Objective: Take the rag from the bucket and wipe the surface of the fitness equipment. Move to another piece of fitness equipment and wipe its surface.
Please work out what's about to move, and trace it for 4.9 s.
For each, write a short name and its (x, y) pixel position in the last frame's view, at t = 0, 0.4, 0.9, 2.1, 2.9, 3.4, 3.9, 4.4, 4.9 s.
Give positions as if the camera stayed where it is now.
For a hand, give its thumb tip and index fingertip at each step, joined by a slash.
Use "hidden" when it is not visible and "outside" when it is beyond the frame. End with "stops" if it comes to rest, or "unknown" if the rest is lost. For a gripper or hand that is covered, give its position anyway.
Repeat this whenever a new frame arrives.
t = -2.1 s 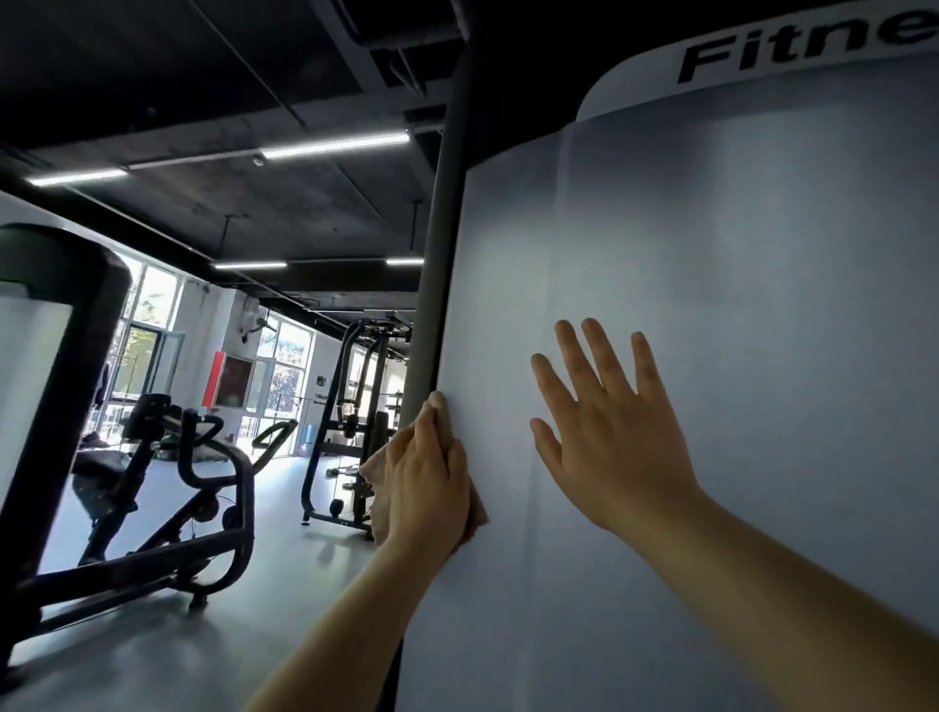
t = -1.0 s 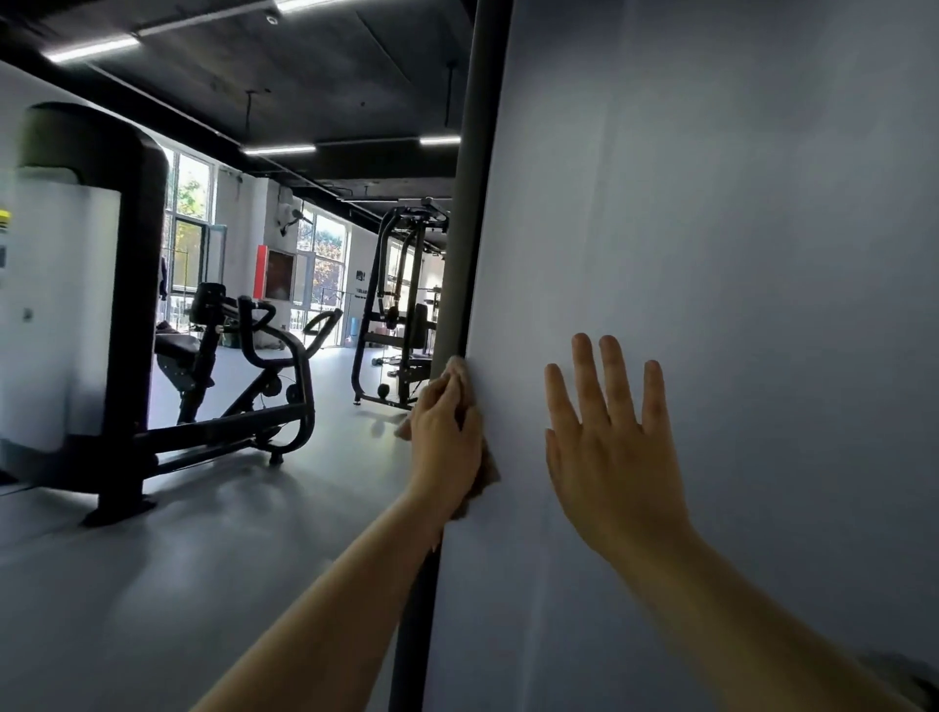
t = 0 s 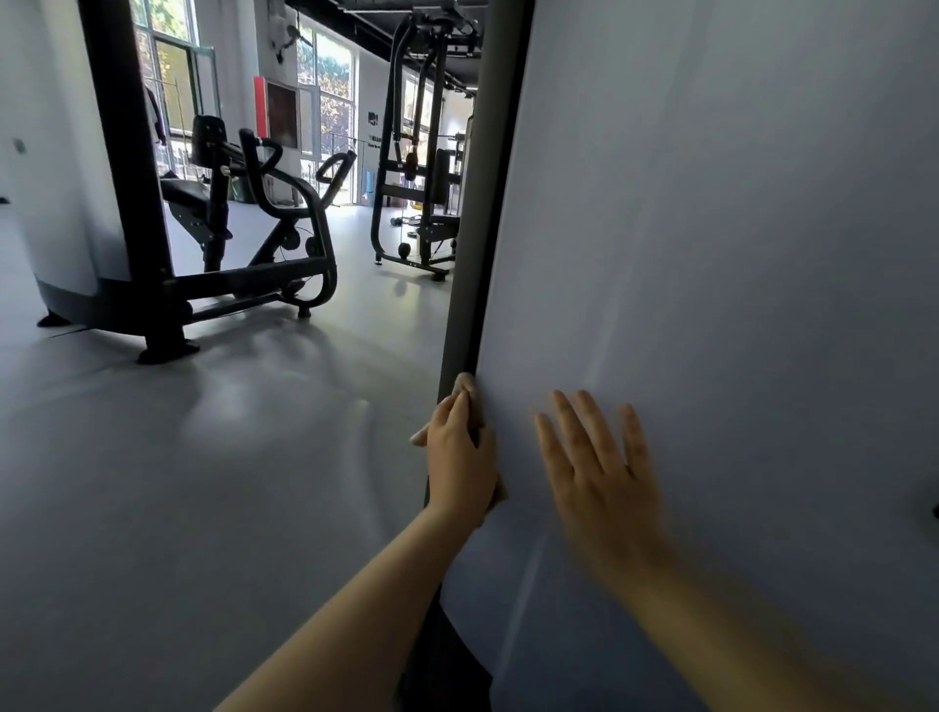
pinkish-grey rag: (471, 429) (462, 451) (446, 563) (437, 620) outside outside outside (441, 611) (380, 441)
left hand: (480, 424)/(466, 384) (470, 451)/(460, 410) (451, 571)/(443, 531) (437, 637)/(433, 594) (474, 680)/(472, 665) (508, 706)/(519, 709) (521, 706)/(539, 659) (439, 582)/(464, 589) (383, 423)/(396, 445)
right hand: (569, 455)/(556, 408) (545, 552)/(529, 484) (542, 577)/(522, 516) (532, 601)/(519, 549) (547, 683)/(522, 621) outside/(563, 695) outside/(561, 697) (457, 648)/(455, 595) (393, 452)/(390, 435)

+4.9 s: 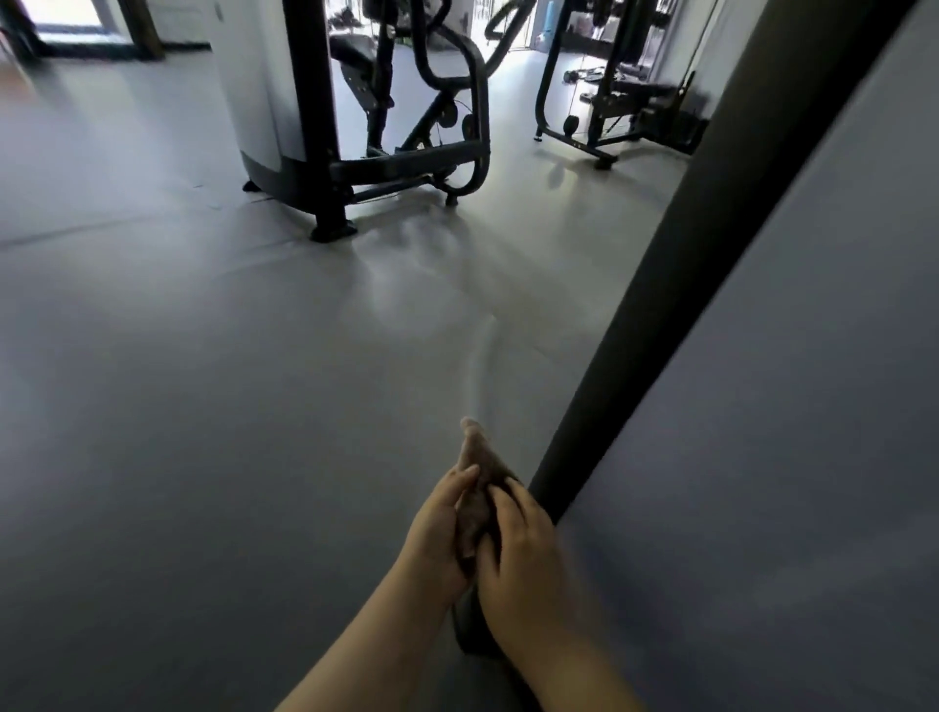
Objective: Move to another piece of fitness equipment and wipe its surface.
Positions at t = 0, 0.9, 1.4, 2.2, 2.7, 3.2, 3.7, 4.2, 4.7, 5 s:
pinkish-grey rag: (477, 484) outside outside outside (936, 22) outside outside hidden hidden hidden
left hand: (482, 472)/(496, 471) outside outside outside outside outside unknown
right hand: (483, 522)/(488, 480) outside/(472, 51) outside (809, 2)/(784, 44) outside outside outside unknown

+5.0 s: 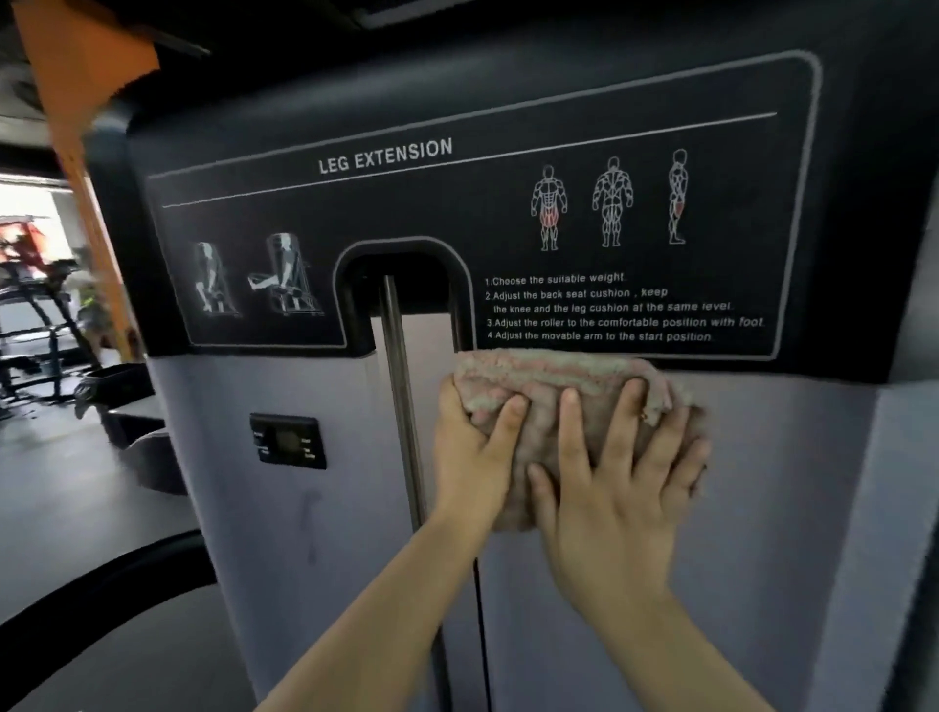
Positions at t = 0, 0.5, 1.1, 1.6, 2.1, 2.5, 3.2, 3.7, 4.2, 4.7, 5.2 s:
pinkish-grey rag: (565, 418) (539, 478) (543, 513) (550, 393) (563, 567) (606, 443) (758, 500) (831, 389) (822, 483) (779, 636) (787, 545)
left hand: (522, 393)/(500, 375) (522, 447)/(515, 424) (525, 477)/(511, 444) (524, 369)/(457, 317) (564, 578)/(531, 490) (622, 449)/(580, 368) (769, 528)/(777, 432) (895, 416)/(887, 303) (822, 499)/(819, 397) (784, 680)/(807, 590) (774, 569)/(783, 483)
right hand: (545, 446)/(584, 380) (523, 495)/(575, 430) (527, 544)/(570, 478) (536, 408)/(611, 349) (563, 592)/(623, 530) (610, 473)/(689, 405) (761, 540)/(848, 489) (920, 403)/outside (851, 482)/outside (813, 658)/(909, 611) (797, 550)/(913, 512)

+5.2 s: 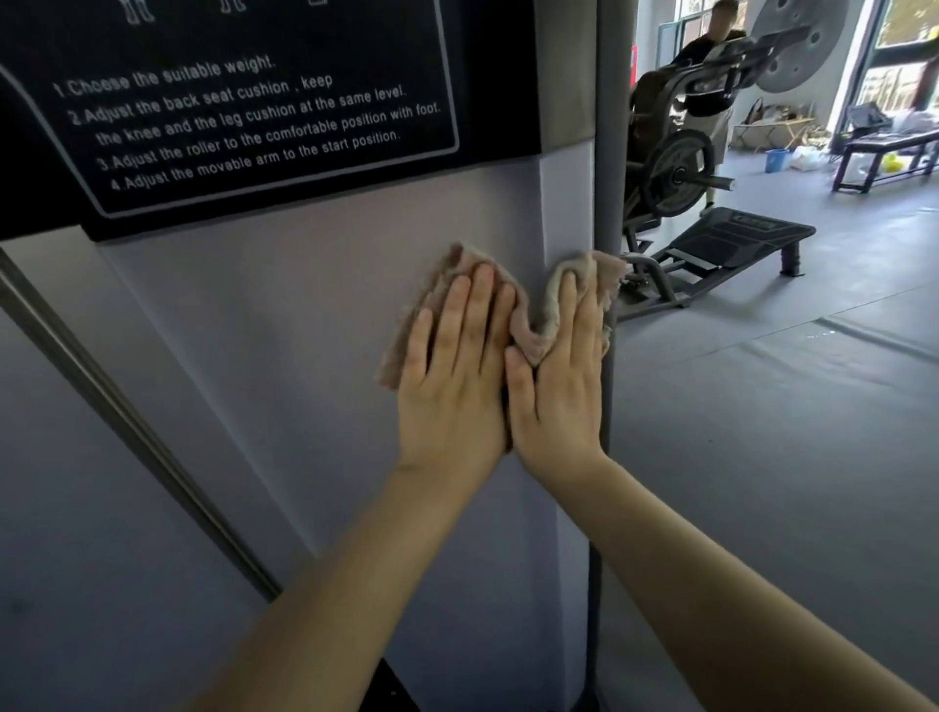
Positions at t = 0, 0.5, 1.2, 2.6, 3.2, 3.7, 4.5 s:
pinkish-grey rag: (511, 330) (497, 459) (425, 465) (417, 588) (357, 546) (474, 597) (524, 550)
left hand: (508, 355)/(493, 275) (485, 476)/(481, 419) (420, 492)/(395, 432) (401, 606)/(384, 583) (265, 555)/(329, 550) (305, 555)/(329, 536) (295, 534)/(317, 521)
right hand: (517, 330)/(577, 270) (496, 451)/(540, 397) (421, 462)/(446, 396) (452, 579)/(377, 558) (315, 555)/(290, 505) (457, 584)/(399, 589) (503, 534)/(460, 513)

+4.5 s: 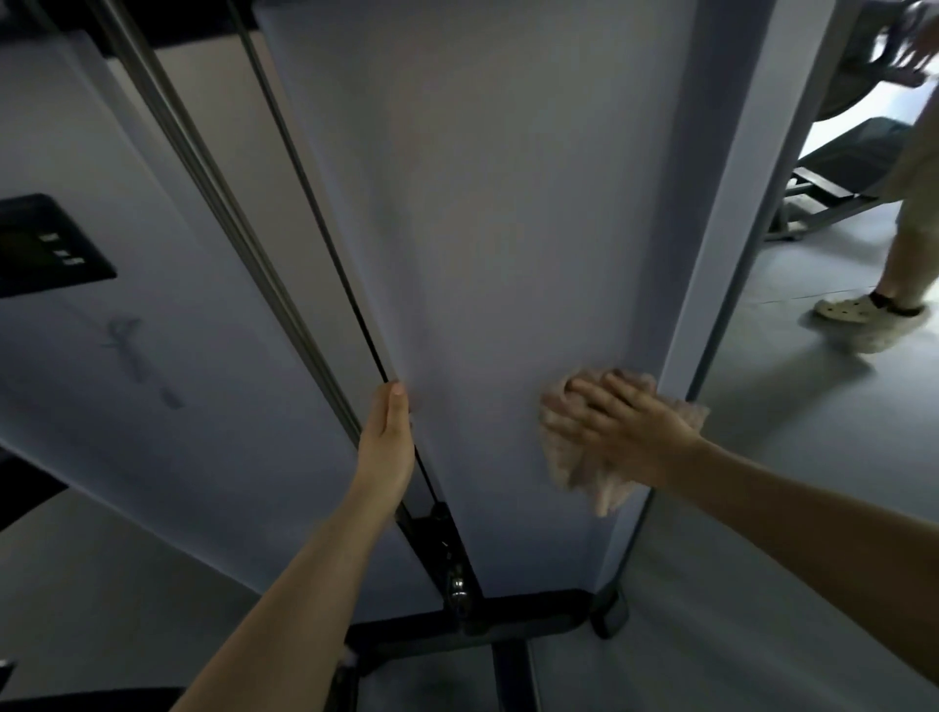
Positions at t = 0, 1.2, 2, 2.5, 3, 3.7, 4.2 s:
pinkish-grey rag: (609, 437) (604, 400) (586, 470) (369, 462) (171, 364) (12, 198) outside
left hand: (396, 383)/(411, 378) (391, 384)/(406, 377) (397, 382)/(403, 372) (354, 458)/(344, 425) (101, 372)/(83, 373) (125, 175)/outside (128, 166)/(5, 37)
right hand: (588, 421)/(549, 394) (584, 369)/(659, 325) (576, 447)/(643, 453) (367, 509)/(367, 435) (177, 395)/(155, 275) (103, 117)/(64, 87) (92, 92)/outside

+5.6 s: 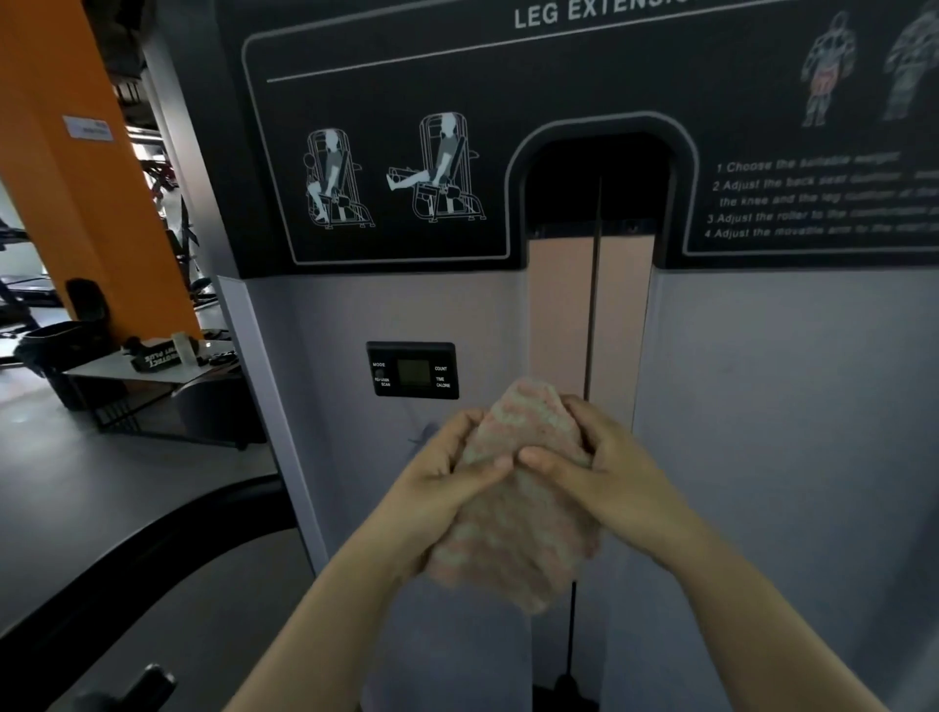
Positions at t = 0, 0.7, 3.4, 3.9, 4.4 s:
pinkish-grey rag: (516, 496) (492, 326) (302, 320) (298, 358) (295, 396)
left hand: (531, 458)/(517, 418) (529, 347)/(491, 276) (306, 363)/(259, 314) unknown
right hand: (502, 449)/(516, 403) (541, 322)/(539, 284) (247, 345)/(241, 285) unknown

